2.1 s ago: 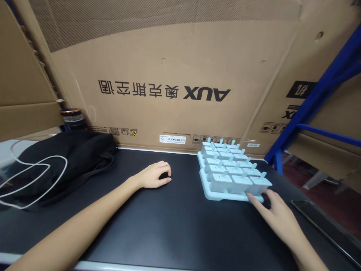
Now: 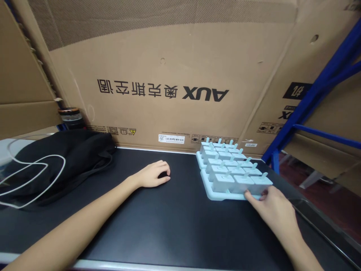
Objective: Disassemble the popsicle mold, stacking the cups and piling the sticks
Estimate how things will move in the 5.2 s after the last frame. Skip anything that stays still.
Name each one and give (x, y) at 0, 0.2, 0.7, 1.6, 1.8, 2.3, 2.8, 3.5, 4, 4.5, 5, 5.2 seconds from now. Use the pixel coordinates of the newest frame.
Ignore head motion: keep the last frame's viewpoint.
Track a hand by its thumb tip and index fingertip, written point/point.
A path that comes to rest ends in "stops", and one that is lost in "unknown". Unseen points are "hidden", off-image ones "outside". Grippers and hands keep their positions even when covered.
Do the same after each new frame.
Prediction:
translucent popsicle cup: (259, 189) (263, 190) (218, 190) (169, 169) (171, 168) (170, 170) (170, 172) (168, 172) (169, 171) (170, 174) (163, 166) (159, 158)
light blue popsicle stick: (264, 175) (271, 175) (225, 168) (159, 157) (161, 157) (159, 155) (163, 155) stops
light blue mold lid: (261, 181) (266, 181) (220, 176) (164, 159) (166, 159) (164, 161) (166, 163) (155, 153) (156, 157) (160, 160) (151, 153) (151, 153)
left hand: (169, 178)/(168, 177) (168, 178)/(168, 177) (167, 168)/(166, 173) (152, 147)/(160, 159) (158, 152)/(157, 157) (154, 157)/(155, 151) (169, 165)/(165, 170) (154, 152)/(151, 158) (155, 157)/(154, 156) (158, 160)/(158, 160) (148, 154)/(147, 155) (150, 156)/(149, 158)
right hand: (247, 190)/(262, 195) (248, 189)/(265, 194) (212, 197)/(220, 194) (166, 174)/(173, 168) (168, 173)/(174, 167) (167, 175)/(173, 168) (169, 177)/(172, 169) (167, 178)/(171, 168) (167, 175)/(172, 163) (171, 178)/(175, 163) (171, 172)/(168, 169) (166, 164)/(164, 162)

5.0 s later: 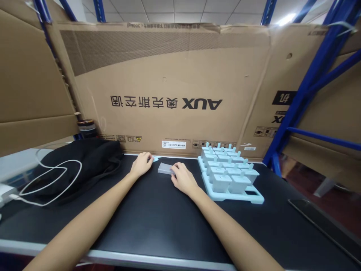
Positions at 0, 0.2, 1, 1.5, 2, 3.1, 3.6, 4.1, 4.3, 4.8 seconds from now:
translucent popsicle cup: (166, 169) (161, 162) (166, 161) stops
translucent popsicle cup: (239, 187) (239, 187) (239, 187) (242, 184) (193, 188) (162, 177) (163, 176) (162, 177) (160, 174) (161, 170)
light blue popsicle stick: (242, 175) (242, 175) (242, 175) (248, 170) (199, 183) (151, 157) hidden hidden hidden hidden
light blue mold lid: (240, 179) (240, 179) (240, 179) (244, 176) (197, 185) (159, 173) (160, 171) (152, 162) stops
left hand: (152, 159)/(152, 160) (154, 160)/(153, 163) (163, 170)/(166, 171) (162, 171)/(165, 172) (162, 162)/(162, 168) (147, 160)/(150, 155) (163, 172)/(162, 168) (152, 164)/(148, 164) stops
right hand: (173, 174)/(171, 172) (169, 168)/(167, 166) (235, 187)/(248, 179) (229, 182)/(245, 182) (190, 190)/(195, 185) (156, 181)/(163, 172) (157, 180)/(165, 169) (160, 182)/(162, 166) (160, 179)/(161, 167) (163, 175)/(165, 168)

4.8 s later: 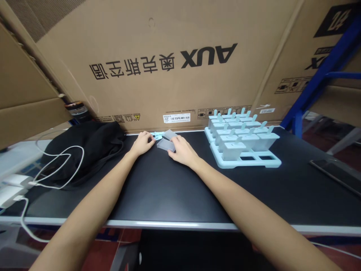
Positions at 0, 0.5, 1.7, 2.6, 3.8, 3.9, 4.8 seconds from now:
translucent popsicle cup: (166, 146) (166, 145) (168, 140) (167, 141) (173, 137) (173, 137) (175, 132)
translucent popsicle cup: (232, 154) (232, 154) (232, 154) (233, 154) (222, 183) (220, 184) (229, 189)
light blue popsicle stick: (238, 141) (238, 141) (238, 141) (237, 140) (220, 174) (219, 176) (225, 182)
light blue mold lid: (235, 145) (235, 145) (235, 145) (235, 145) (218, 178) (217, 178) (225, 184)
left hand: (155, 140)/(153, 141) (156, 139)/(152, 139) (164, 141)/(170, 135) (171, 146)/(173, 140) (175, 143)/(179, 137) (174, 143)/(180, 137) (178, 134)/(180, 132)
right hand: (170, 150)/(171, 143) (170, 150)/(173, 145) (254, 154)/(268, 146) (225, 151)/(239, 154) (214, 184)/(222, 178) (213, 185)/(221, 179) (218, 189)/(227, 183)

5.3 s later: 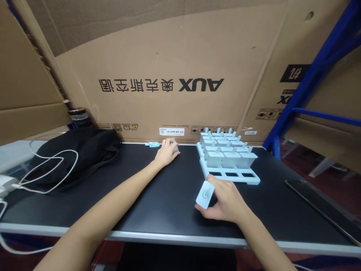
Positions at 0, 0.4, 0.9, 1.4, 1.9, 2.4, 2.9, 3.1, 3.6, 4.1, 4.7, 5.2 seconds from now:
translucent popsicle cup: (209, 199) (206, 195) (176, 169) (162, 156) (163, 157) (164, 158) (171, 153) (180, 147) (176, 157) (174, 161) (171, 159) (172, 158)
light blue popsicle stick: (206, 193) (204, 188) (173, 160) (156, 149) (155, 142) hidden hidden hidden hidden hidden hidden hidden
light blue mold lid: (205, 194) (202, 190) (174, 164) (159, 153) (160, 154) (159, 157) (167, 160) (167, 160) (162, 158) (159, 149) (159, 148) hidden
left hand: (179, 152)/(178, 146) (173, 148)/(174, 143) (152, 145)/(150, 143) (159, 146)/(155, 152) (151, 140)/(152, 141) (161, 156)/(160, 156) (162, 159)/(164, 157) (163, 162)/(164, 158) (163, 161)/(160, 161) (156, 151)/(157, 151) (158, 151)/(160, 148) (164, 154)/(167, 148)
right hand: (199, 200)/(207, 193) (199, 197)/(206, 192) (172, 172)/(171, 166) (156, 158)/(165, 151) (158, 159)/(167, 153) (156, 161)/(166, 153) (168, 155)/(173, 148) (177, 152)/(186, 139) (174, 162)/(183, 148) (174, 171)/(174, 160) (170, 167)/(173, 157) (169, 165)/(176, 149)

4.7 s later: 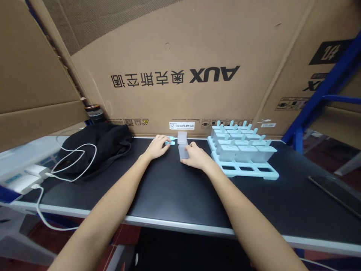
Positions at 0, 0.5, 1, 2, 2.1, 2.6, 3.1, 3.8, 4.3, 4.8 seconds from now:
translucent popsicle cup: (262, 157) (262, 157) (262, 157) (262, 157) (262, 157) (262, 157) (262, 158) (279, 155) (180, 146) (190, 148)
light blue popsicle stick: (268, 142) (268, 142) (268, 142) (268, 142) (268, 142) (268, 142) (265, 143) (286, 138) (170, 141) (170, 139)
light blue mold lid: (266, 148) (266, 148) (266, 148) (266, 148) (266, 148) (266, 148) (264, 150) (283, 145) (175, 143) (186, 144)
left hand: (170, 146)/(172, 143) (176, 149)/(179, 142) (178, 150)/(180, 140) (179, 151)/(181, 142) (179, 151)/(180, 140) (188, 155)/(188, 154) (189, 158)/(190, 157) (189, 155)/(190, 154) (173, 140)/(173, 146) (167, 135)/(165, 139)
right hand: (182, 161)/(185, 151) (181, 159)/(188, 144) (181, 160)/(186, 145) (181, 160)/(187, 141) (181, 161)/(188, 141) (266, 148)/(281, 140) (251, 158)/(266, 160) (259, 153)/(281, 149) (181, 152)/(184, 144) (184, 150)/(193, 144)

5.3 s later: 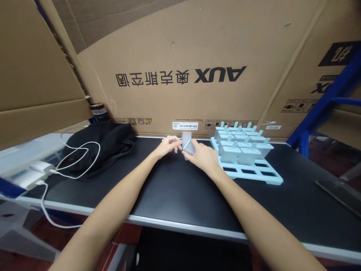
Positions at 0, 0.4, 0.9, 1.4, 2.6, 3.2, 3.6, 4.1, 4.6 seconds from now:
light blue mold lid: (187, 145) (177, 137) (171, 140) stops
left hand: (182, 143)/(180, 146) (176, 139)/(173, 141) (168, 141)/(166, 140) (172, 146)/(172, 143) (182, 151)/(181, 153) (181, 156)/(181, 154) (179, 151)/(179, 155) (181, 149)/(178, 155) (177, 150)/(179, 154)
right hand: (184, 152)/(192, 144) (189, 146)/(196, 138) (191, 149)/(196, 136) (183, 159)/(194, 149) (181, 159)/(190, 145) (183, 159)/(190, 144) (183, 159)/(188, 143) (184, 159)/(189, 143) (195, 153)/(197, 136)

